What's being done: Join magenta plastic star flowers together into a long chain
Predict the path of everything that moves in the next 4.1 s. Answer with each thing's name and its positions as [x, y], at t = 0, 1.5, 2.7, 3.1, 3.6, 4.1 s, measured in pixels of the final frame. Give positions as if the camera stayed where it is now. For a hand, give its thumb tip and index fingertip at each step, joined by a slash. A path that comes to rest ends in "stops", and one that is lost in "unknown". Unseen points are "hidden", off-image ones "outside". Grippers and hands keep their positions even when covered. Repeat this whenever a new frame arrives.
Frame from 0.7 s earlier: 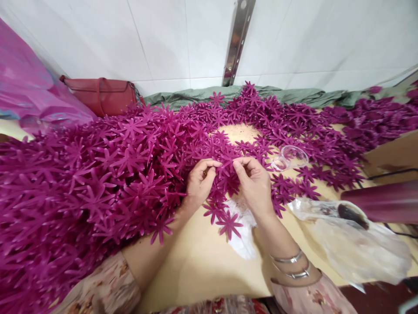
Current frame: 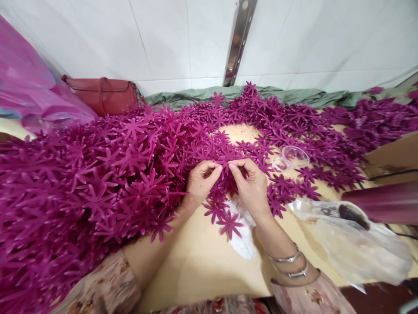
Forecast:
left hand: [221, 166]/[220, 169] [221, 169]/[220, 169] [220, 168]/[220, 169] [219, 165]/[217, 161] [218, 167]/[218, 169] [218, 164]/[217, 157]
right hand: [232, 164]/[229, 165] [227, 168]/[227, 165] [229, 167]/[229, 168] [230, 166]/[236, 170] [224, 171]/[234, 176] [244, 160]/[246, 156]

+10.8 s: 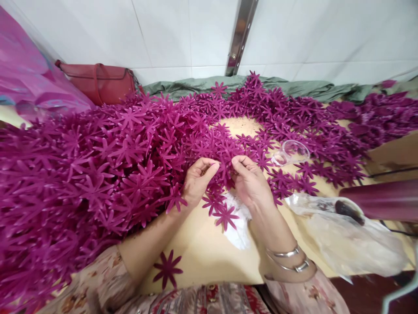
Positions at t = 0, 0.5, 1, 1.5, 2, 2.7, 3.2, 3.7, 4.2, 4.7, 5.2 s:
magenta star flower chain: [224, 168] [220, 167] [224, 169] [219, 175] [223, 167] [214, 176] [220, 172] [218, 177] [225, 168] [222, 168] [219, 171]
left hand: [219, 164]/[215, 164] [209, 159]/[202, 154] [216, 161]/[217, 158] [220, 163]/[217, 162] [213, 161]/[211, 166] [216, 161]/[213, 165] [212, 159]/[211, 161] [221, 164]/[219, 167] [213, 160]/[214, 163] [212, 159]/[210, 160] [215, 160]/[214, 161]
right hand: [234, 158]/[237, 160] [255, 146]/[239, 151] [230, 158]/[234, 164] [221, 164]/[233, 173] [235, 156]/[239, 163] [219, 166]/[216, 163] [228, 160]/[231, 166] [221, 166]/[225, 173] [249, 150]/[251, 157] [246, 150]/[248, 152] [228, 160]/[230, 151]

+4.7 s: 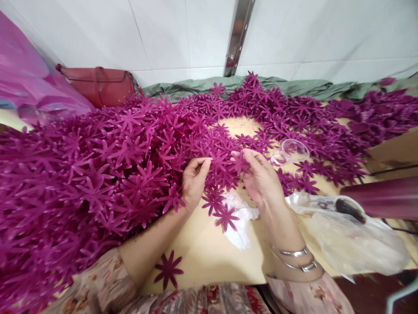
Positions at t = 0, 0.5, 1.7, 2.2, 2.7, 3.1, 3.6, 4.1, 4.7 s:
magenta star flower chain: [222, 168] [219, 171] [218, 179] [226, 167] [216, 167] [221, 166] [221, 166] [216, 165] [213, 172]
magenta plastic star flower: [168, 270] [168, 270] [168, 270] [168, 270] [168, 270] [168, 270] [179, 256] [234, 152] [210, 154]
left hand: [211, 159]/[210, 161] [214, 161]/[214, 161] [221, 172]/[223, 171] [209, 160]/[207, 160] [203, 157]/[202, 147] [205, 157]/[208, 150] [201, 155]/[204, 150] [205, 156]/[206, 153] [212, 159]/[207, 156]
right hand: [245, 150]/[247, 152] [227, 160]/[229, 151] [219, 167]/[226, 173] [259, 146]/[259, 154] [225, 173]/[226, 175] [176, 272]/[170, 270] [186, 245]/[191, 253] [228, 148]/[226, 147] [216, 156]/[214, 157]

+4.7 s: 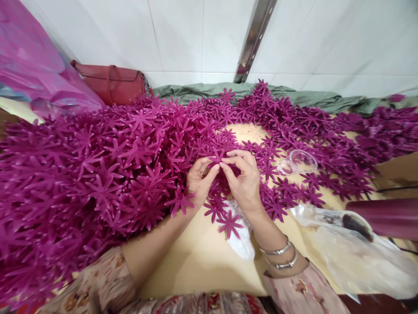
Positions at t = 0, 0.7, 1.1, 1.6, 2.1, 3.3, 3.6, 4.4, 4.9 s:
magenta star flower chain: [220, 178] [226, 171] [220, 178] [223, 180] [229, 171] [226, 175] [223, 176] stops
right hand: [224, 162]/[222, 162] [247, 154]/[245, 148] [223, 162]/[222, 164] [227, 161]/[224, 162] [244, 152]/[243, 158] [229, 158]/[235, 166] [225, 161]/[237, 170] [223, 163]/[224, 158] [223, 163]/[223, 161]

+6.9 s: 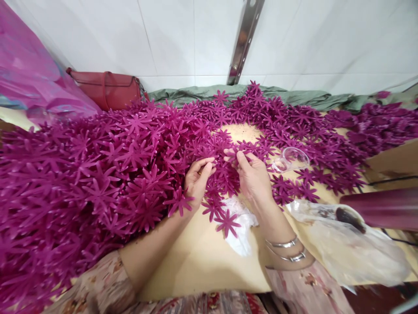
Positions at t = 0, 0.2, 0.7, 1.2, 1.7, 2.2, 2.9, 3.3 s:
magenta star flower chain: [223, 173] [224, 173] [220, 176] [220, 179] [220, 178] [217, 180] [225, 171] [225, 171]
left hand: [213, 163]/[213, 159] [213, 163]/[213, 160] [215, 164]/[214, 161] [222, 168]/[217, 169] [215, 166]/[211, 168] [217, 169]/[213, 169] [216, 165]/[209, 168] [216, 166]/[205, 166]
right hand: [237, 149]/[234, 154] [233, 152]/[233, 156] [220, 161]/[221, 164] [225, 165]/[226, 172] [220, 166]/[221, 164] [215, 172]/[213, 165] [243, 148]/[244, 150] [242, 149]/[240, 159]

